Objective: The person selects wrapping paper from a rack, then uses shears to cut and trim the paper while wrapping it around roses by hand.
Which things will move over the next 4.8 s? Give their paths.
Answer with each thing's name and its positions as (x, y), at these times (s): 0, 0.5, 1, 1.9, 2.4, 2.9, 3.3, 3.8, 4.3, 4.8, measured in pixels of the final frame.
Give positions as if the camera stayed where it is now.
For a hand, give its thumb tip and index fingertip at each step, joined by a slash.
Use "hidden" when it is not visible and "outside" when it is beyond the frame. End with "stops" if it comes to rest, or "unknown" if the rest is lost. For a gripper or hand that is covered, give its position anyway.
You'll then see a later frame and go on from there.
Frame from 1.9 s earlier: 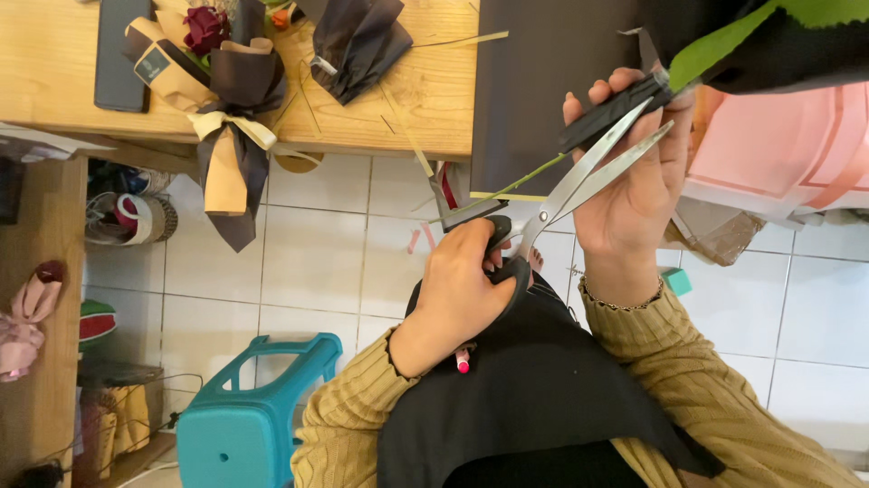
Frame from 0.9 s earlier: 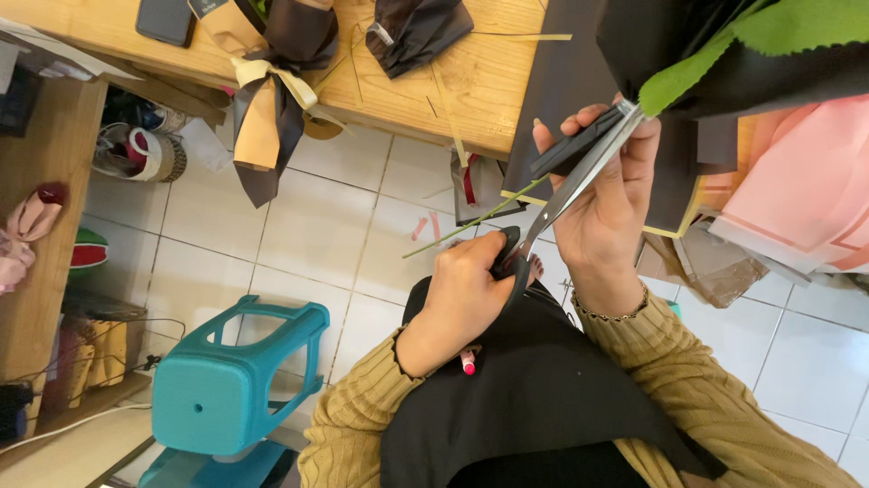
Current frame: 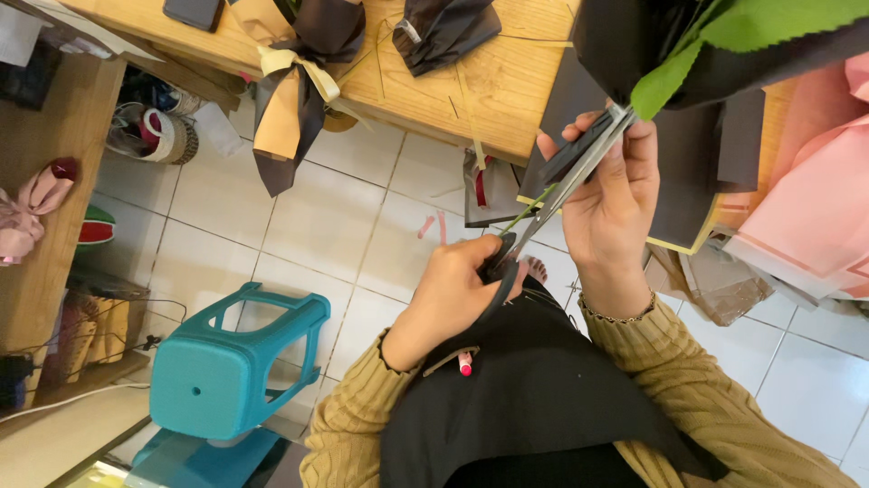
black-handled scissors: (539, 220) (497, 98) (523, 88) stops
red rose bouquet in black paper: (686, 47) (752, 51) (742, 74) (666, 81) (788, 97) (719, 67) (696, 60) (694, 51) (798, 72) (754, 82)
pleated black wrapping paper piece: hidden hidden hidden hidden hidden (616, 66) (606, 66) (603, 93) (553, 20) (572, 45)
left hand: (519, 276)/(499, 276) (488, 131)/(460, 105) (642, 135)/(625, 122) (525, 102)/(527, 108) (387, 6)/outside outside (637, 151)/(610, 135) (603, 143)/(595, 141) (552, 36)/(546, 35) (649, 163)/(650, 147)
right hand: (618, 139)/(615, 132) (693, 140)/(688, 112) (657, 169)/(668, 159) (625, 175)/(595, 172) (727, 159)/(674, 115) (665, 158)/(688, 141) (660, 151)/(671, 120) (649, 145)/(638, 135) (696, 158)/(695, 143) (642, 172)/(629, 165)

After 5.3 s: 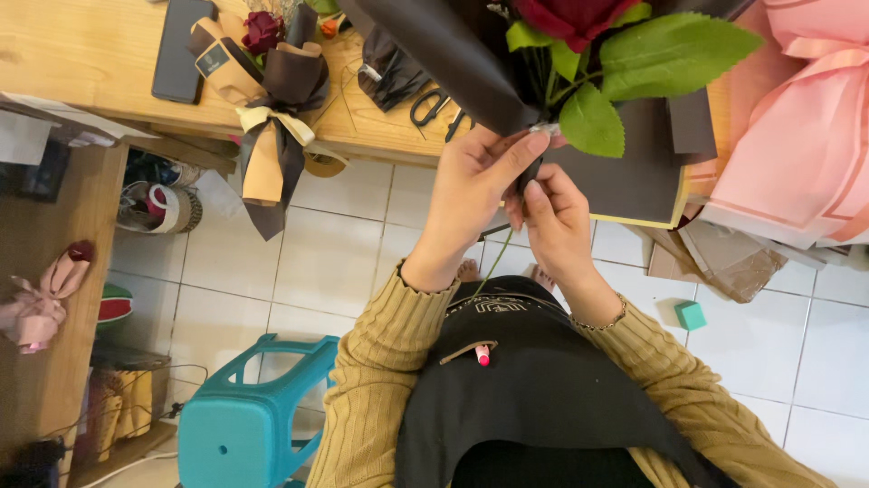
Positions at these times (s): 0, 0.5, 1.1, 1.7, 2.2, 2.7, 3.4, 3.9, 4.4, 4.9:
red rose bouquet in black paper: (563, 47) (549, 58) (559, 68) (565, 72) (491, 60) (535, 123) (535, 107) (538, 88) (533, 98) (533, 113)
strip of clear tape: hidden hidden hidden hidden (463, 160) (460, 209) (477, 222) (474, 203) (471, 185) (491, 185)
left hand: (551, 139)/(551, 125) (550, 156)/(550, 164) (543, 182)/(536, 165) (538, 167)/(531, 175) (460, 166)/(471, 174) (457, 212)/(461, 235) (462, 240)/(480, 212) (468, 198)/(454, 186) (463, 191)/(457, 186) (461, 211)/(470, 211)
right hand: (538, 181)/(524, 178) (542, 189)/(516, 217) (537, 213)/(514, 240) (528, 207)/(506, 225) (669, 137)/(695, 67) (641, 274)/(589, 198) (675, 103)/(670, 72) (506, 174)/(516, 173) (444, 260)/(431, 241) (484, 189)/(450, 167)

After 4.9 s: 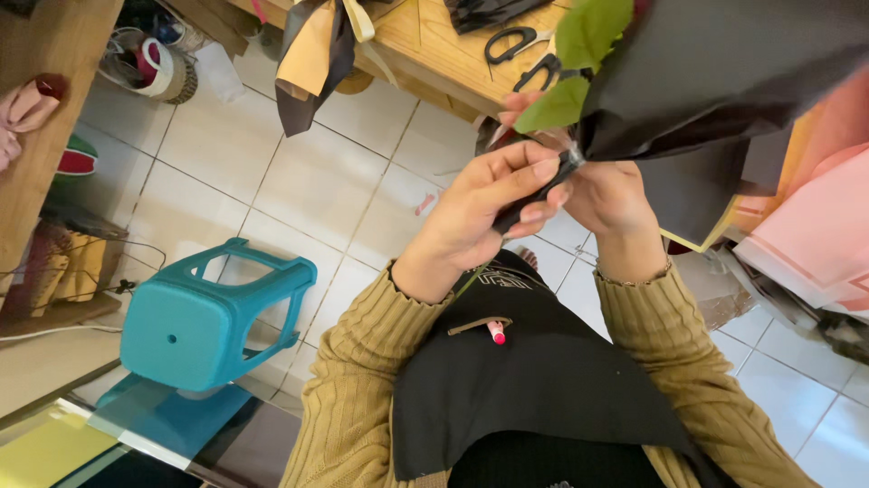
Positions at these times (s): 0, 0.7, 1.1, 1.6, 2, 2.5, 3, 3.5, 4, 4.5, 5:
red rose bouquet in black paper: (679, 81) (596, 52) (615, 52) (612, 51) (633, 58) (660, 75) (655, 75) (596, 35) (575, 34) (587, 29) (511, 12)
strip of clear tape: (570, 152) (560, 152) (556, 158) (540, 154) (542, 128) (560, 159) (554, 159) (530, 128) (524, 121) (524, 140) (524, 172)
left hand: (548, 167)/(555, 170) (512, 151)/(516, 140) (525, 145)/(515, 139) (519, 141)/(510, 134) (532, 149)/(525, 134) (537, 170)/(547, 161) (531, 169)/(542, 168) (513, 149)/(504, 138) (513, 145)/(509, 140) (506, 128)/(496, 119) (466, 121)/(460, 115)
right hand: (563, 153)/(531, 118) (573, 173)/(585, 169) (571, 198)/(587, 197) (561, 202)/(565, 187) (472, 250)/(484, 186) (567, 136)/(531, 118) (556, 154)/(552, 141) (585, 183)/(603, 175) (572, 147)/(568, 138) (536, 192)/(538, 192) (548, 171)/(553, 141)

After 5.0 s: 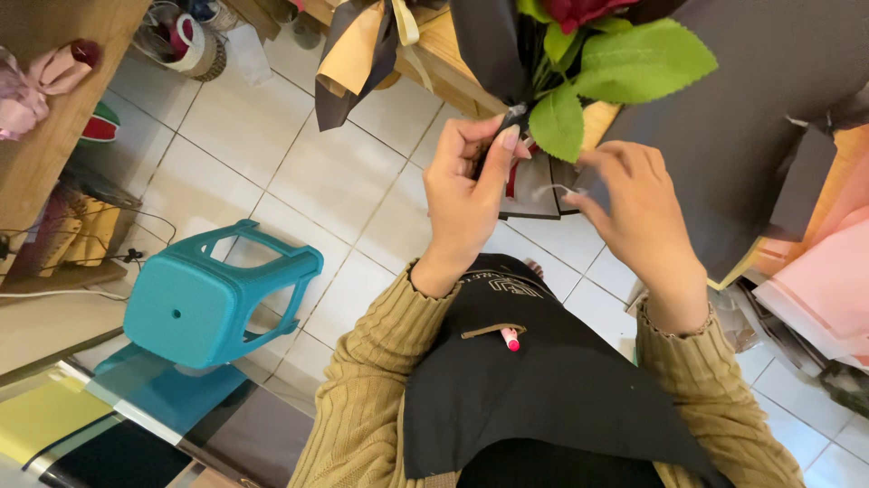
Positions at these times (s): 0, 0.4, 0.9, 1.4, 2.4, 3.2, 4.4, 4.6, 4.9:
red rose bouquet in black paper: (570, 34) (613, 79) (612, 91) (609, 139) (608, 112) (621, 127) (586, 104) (628, 142) (635, 167)
left hand: (509, 135)/(503, 130) (530, 169)/(522, 166) (538, 183)/(531, 178) (519, 207)/(522, 205) (530, 190)/(529, 182) (551, 197)/(545, 183) (516, 181)/(516, 197) (511, 190)/(516, 208) (512, 200)/(507, 224)
right hand: (579, 192)/(588, 162) (554, 168)/(560, 144) (539, 184)/(545, 164) (536, 189)/(544, 171) (552, 199)/(563, 188) (551, 203)/(563, 197) (684, 187)/(743, 139) (709, 240)/(790, 202) (706, 291)/(710, 252)

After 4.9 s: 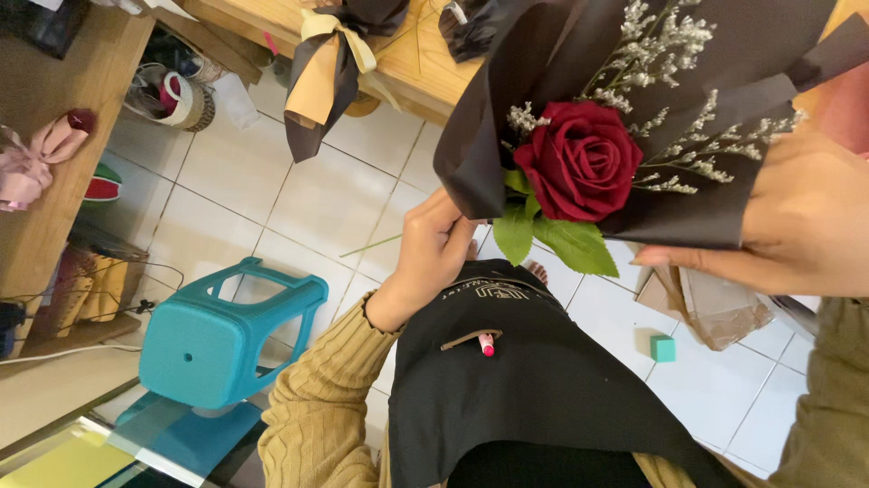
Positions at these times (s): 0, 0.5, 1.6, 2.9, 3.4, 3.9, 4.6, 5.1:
red rose bouquet in black paper: (577, 160) (577, 163) (602, 128) (409, 81) (443, 76) (454, 64) (482, 83) (489, 90)
left hand: (472, 206)/(472, 229) (479, 208)/(477, 231) (513, 197)/(521, 211) (396, 159)/(402, 169) (411, 157)/(421, 169) (406, 153)/(419, 162) (433, 164)/(427, 151) (425, 171)/(427, 160)
right hand: (657, 269)/(656, 232) (664, 275)/(644, 211) (549, 197)/(556, 184) outside outside outside (474, 94)/(504, 85) outside

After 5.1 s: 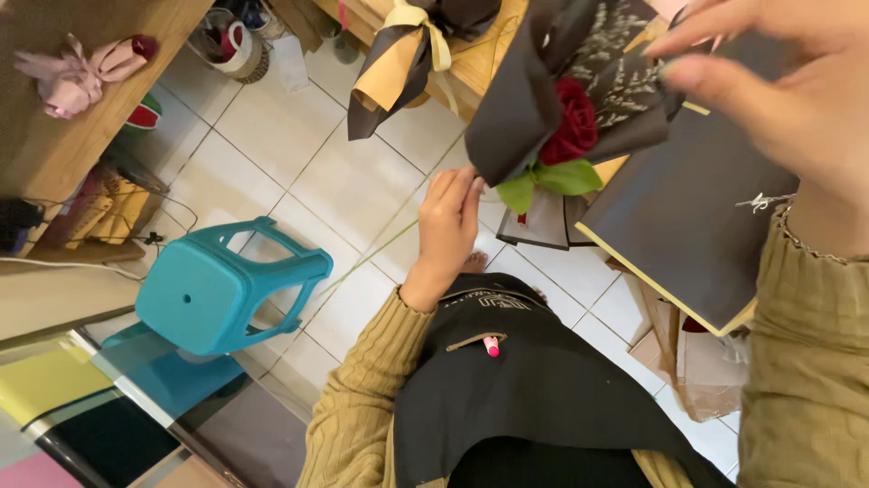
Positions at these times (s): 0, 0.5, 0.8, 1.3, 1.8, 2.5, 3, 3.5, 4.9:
red rose bouquet in black paper: (559, 119) (403, 126) (393, 141) (377, 159) outside outside outside outside outside
left hand: (477, 182)/(481, 171) (397, 194)/(403, 183) (392, 204)/(401, 209) (392, 217)/(400, 210) (496, 44)/(515, 53) outside outside outside outside
right hand: (668, 54)/(671, 38) outside outside outside outside outside outside outside outside

